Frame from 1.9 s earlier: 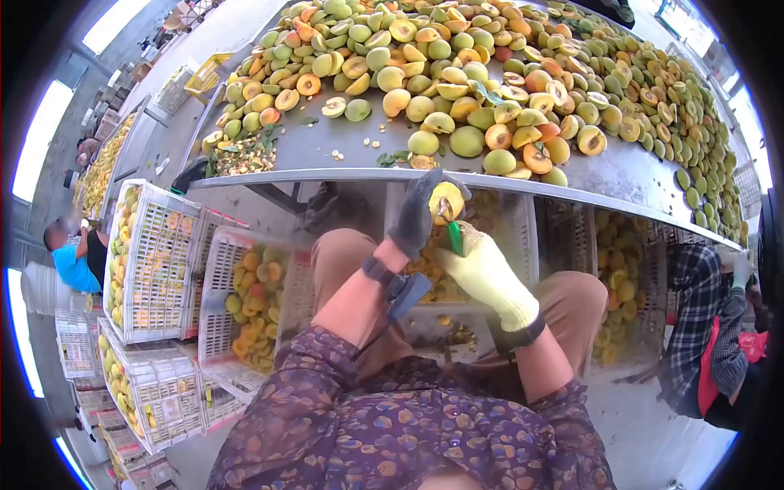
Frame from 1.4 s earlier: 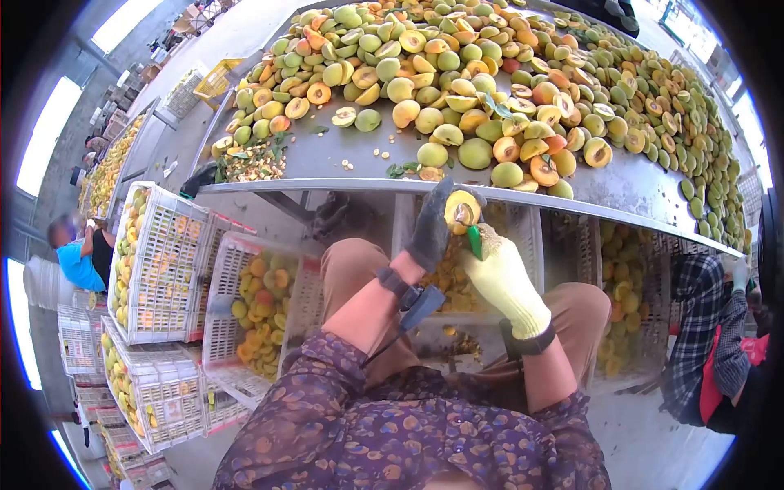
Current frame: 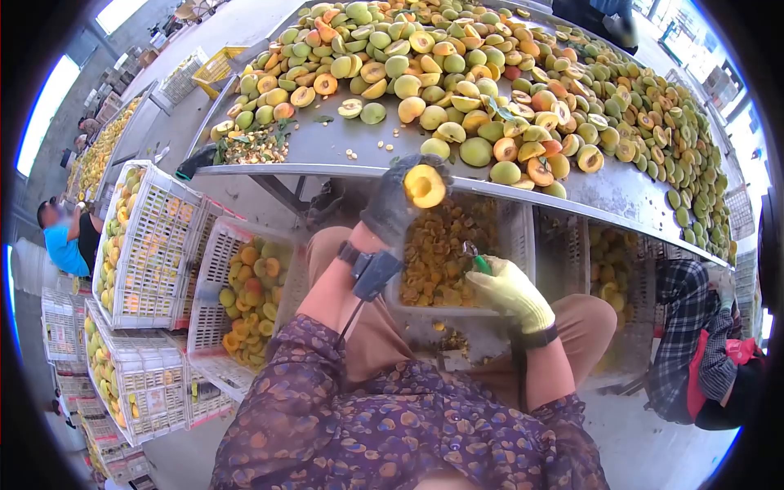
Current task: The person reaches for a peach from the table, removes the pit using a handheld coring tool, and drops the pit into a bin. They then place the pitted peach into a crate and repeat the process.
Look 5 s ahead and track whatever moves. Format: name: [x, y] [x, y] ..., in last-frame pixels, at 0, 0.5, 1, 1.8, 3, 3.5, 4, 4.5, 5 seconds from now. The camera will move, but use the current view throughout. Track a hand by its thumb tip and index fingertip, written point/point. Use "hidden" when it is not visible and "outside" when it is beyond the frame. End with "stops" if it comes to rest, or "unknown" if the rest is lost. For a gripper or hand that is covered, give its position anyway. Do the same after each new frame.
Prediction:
green-handled coring tool: [479, 260] [463, 280] [483, 250] [473, 235] [502, 231] [502, 222] [488, 224] [459, 294] [477, 283]
orange-yellow peach half: [412, 109] [412, 109] [419, 116] [464, 210] [462, 211] [481, 216] [444, 218] hidden hidden
left hand: [427, 185]/[429, 164] [328, 143]/[322, 140] [431, 129]/[424, 108] [465, 206]/[465, 193] [457, 198]/[467, 191] [480, 208]/[483, 199] [435, 223]/[443, 197] [274, 195]/[271, 183] [455, 141]/[449, 118]
right hand: [471, 279]/[481, 284] [466, 295]/[469, 279] [482, 263]/[485, 248] [464, 241]/[471, 236] [490, 248]/[489, 247] [498, 231]/[502, 226] [487, 237]/[492, 231] [467, 300]/[466, 299] [487, 288]/[486, 285]

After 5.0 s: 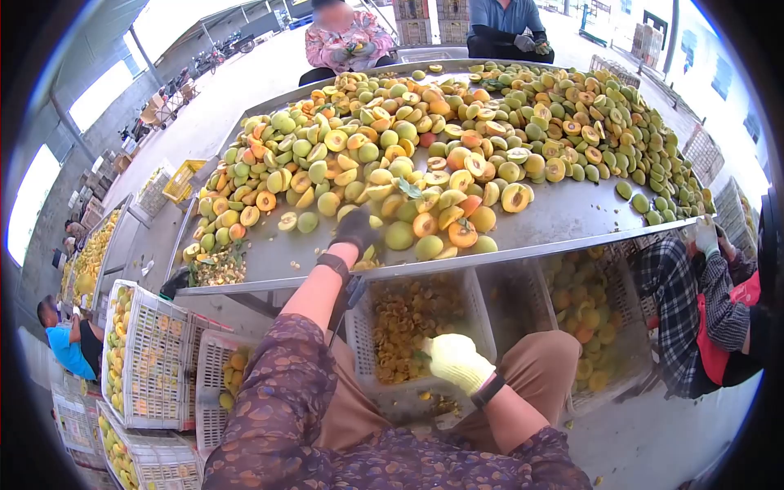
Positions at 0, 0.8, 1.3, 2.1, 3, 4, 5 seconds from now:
green-handled coring tool: [424, 355] [392, 304] [380, 324] [379, 327] [406, 294] [409, 338] [405, 317]
yellow-green peach half: [374, 222] [376, 290] [373, 299] [373, 302] [380, 292] [233, 354] hidden
yellow-green peach half: [399, 236] [399, 236] [399, 236] [399, 236] [399, 236] [399, 236] [386, 286]
left hand: [377, 231]/[368, 211] [383, 288]/[381, 277] [367, 275]/[378, 286] [354, 273]/[373, 284] [378, 292]/[380, 271] [234, 340]/[240, 340] [378, 293]/[378, 269]
right hand: [434, 357]/[434, 354] [387, 317]/[396, 309] [373, 341]/[375, 337] [371, 352]/[374, 349] [403, 306]/[407, 299] [415, 347]/[420, 336] [400, 327]/[407, 315]

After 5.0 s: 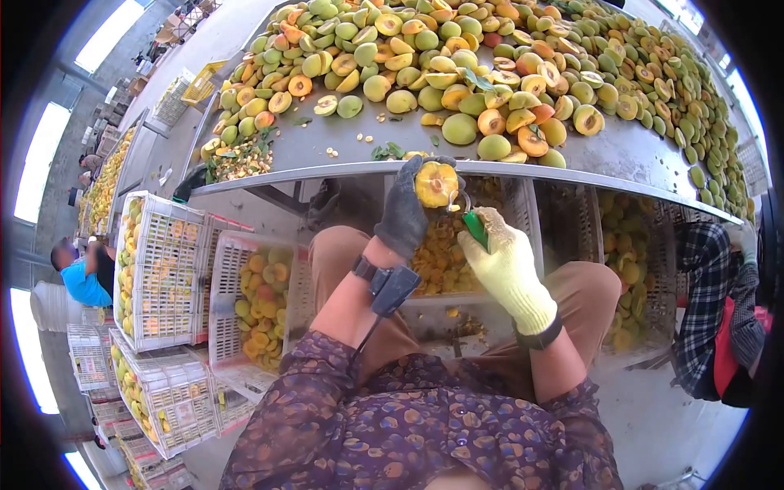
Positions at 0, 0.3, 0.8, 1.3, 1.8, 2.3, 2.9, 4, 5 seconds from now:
green-handled coring tool: [473, 222] [477, 214] [462, 219] [450, 223] [441, 221] [443, 220] [464, 262] [458, 275] [443, 226]
yellow peach half: [401, 102] [401, 102] [401, 102] [401, 102] [401, 102] [401, 102] [401, 102] [403, 95] [434, 196]
left hand: [444, 188]/[444, 160] [457, 194]/[458, 174] [446, 184]/[456, 175] [426, 162]/[446, 174] [408, 162]/[433, 167] [424, 159]/[439, 169] [417, 154]/[443, 167] [413, 104]/[403, 100] [426, 161]/[444, 179]
right hand: [467, 233]/[474, 220] [467, 224]/[476, 211] [459, 234]/[468, 222] [445, 237]/[452, 228] [442, 233]/[445, 218] [430, 241]/[431, 235] [447, 294]/[452, 287] [469, 282]/[471, 273] [431, 252]/[439, 250]

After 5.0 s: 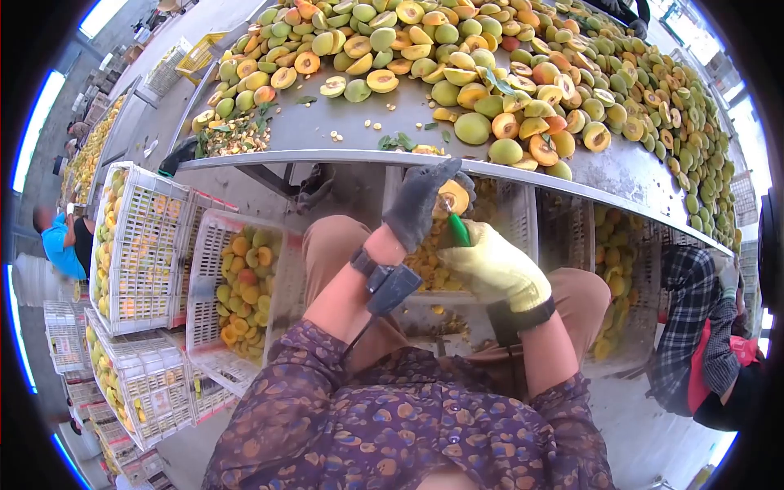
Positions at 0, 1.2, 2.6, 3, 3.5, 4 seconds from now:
green-handled coring tool: [457, 227] [473, 260] [493, 234] [460, 263] [481, 237] [473, 221]
yellow peach half: [452, 196] [446, 197] [308, 239] hidden hidden hidden
yellow peach half: [382, 81] [382, 81] [382, 81] [382, 81] [417, 83] [446, 187]
left hand: [448, 159]/[463, 179] [449, 181]/[462, 175] [307, 229]/[324, 194] [299, 120]/[288, 114] [420, 87]/[406, 77] [420, 150]/[454, 163]
right hand: [443, 252]/[449, 250] [469, 269]/[476, 270] [494, 249]/[501, 237] [472, 265]/[472, 258] [485, 249]/[488, 238] [469, 234]/[476, 223]

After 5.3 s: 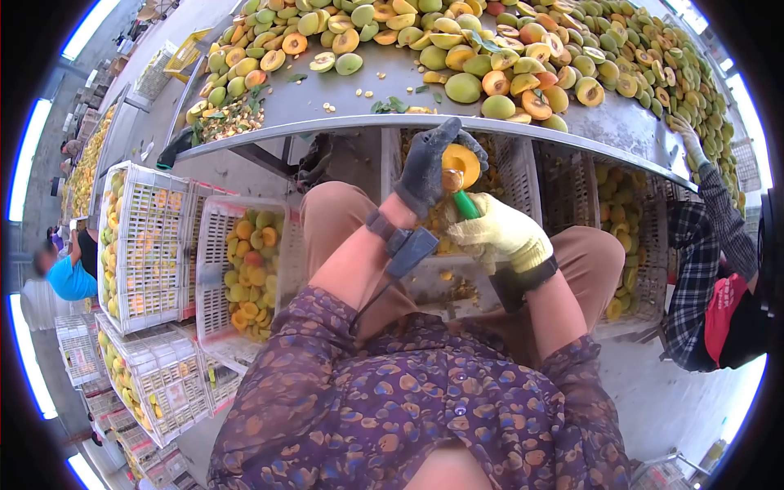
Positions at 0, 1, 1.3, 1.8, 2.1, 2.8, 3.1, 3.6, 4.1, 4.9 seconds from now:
green-handled coring tool: [463, 202] [493, 167] [462, 223] [457, 229] [456, 210] [467, 159] [455, 168] [460, 169] [468, 167] [466, 187]
yellow peach half: [459, 165] [427, 156] [220, 231] hidden hidden hidden hidden hidden hidden hidden
green peach half: [348, 64] [348, 64] [348, 64] [363, 67] [371, 69] [450, 139] [447, 140] [451, 142] [461, 140] [462, 159]
left hand: [451, 123]/[472, 146] [419, 151]/[435, 129] [224, 202]/[230, 192] [361, 60]/[349, 55] [380, 74]/[360, 62] [444, 121]/[458, 123] [436, 110]/[454, 126] [451, 112]/[458, 133] [455, 103]/[466, 126] [464, 119]/[477, 153]
right hand: [454, 238]/[450, 232] [491, 179]/[495, 167] [476, 228]/[470, 221] [470, 235]/[466, 226] [465, 215]/[464, 202] [463, 171]/[471, 159] [457, 183]/[464, 170] [447, 190]/[450, 186] [456, 194]/[456, 191] [451, 212]/[446, 207]

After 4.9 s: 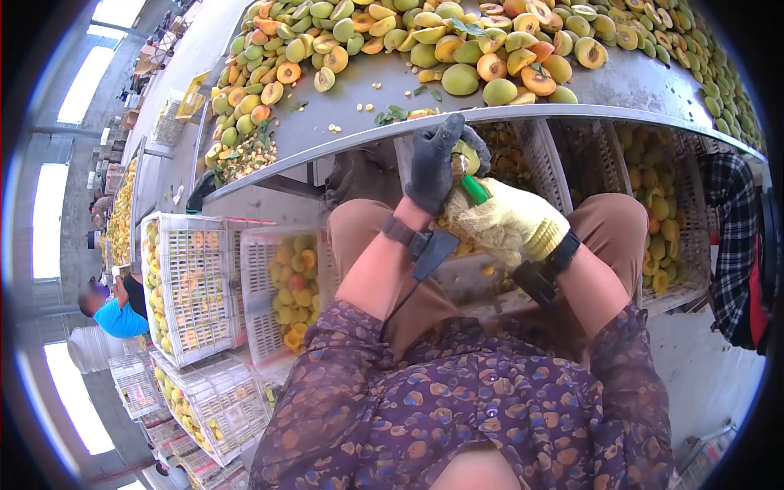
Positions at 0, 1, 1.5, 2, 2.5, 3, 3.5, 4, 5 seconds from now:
green-handled coring tool: [473, 187] [498, 157] [499, 154] [509, 243] [497, 244] [490, 228] [493, 158] [483, 147] [470, 156]
green peach half: [464, 158] [462, 159] [468, 165] [261, 258] hidden hidden hidden hidden hidden
pale green peach half: [323, 80] [323, 80] [323, 80] [323, 80] [323, 80] [340, 92] [412, 111] [459, 123] [455, 134]
left hand: [455, 117]/[478, 148] [464, 144]/[474, 132] [467, 146]/[475, 133] [264, 238]/[267, 233] [292, 129]/[287, 122] [352, 102]/[327, 91] [425, 106]/[425, 92] [458, 111]/[468, 105] [446, 109]/[460, 114]
right hand: [460, 218]/[457, 211] [492, 166]/[495, 160] [496, 166]/[499, 156] [522, 249]/[522, 247] [509, 251]/[509, 243] [498, 240]/[503, 227] [496, 177]/[499, 156] [482, 160]/[488, 151] [461, 181]/[466, 173]

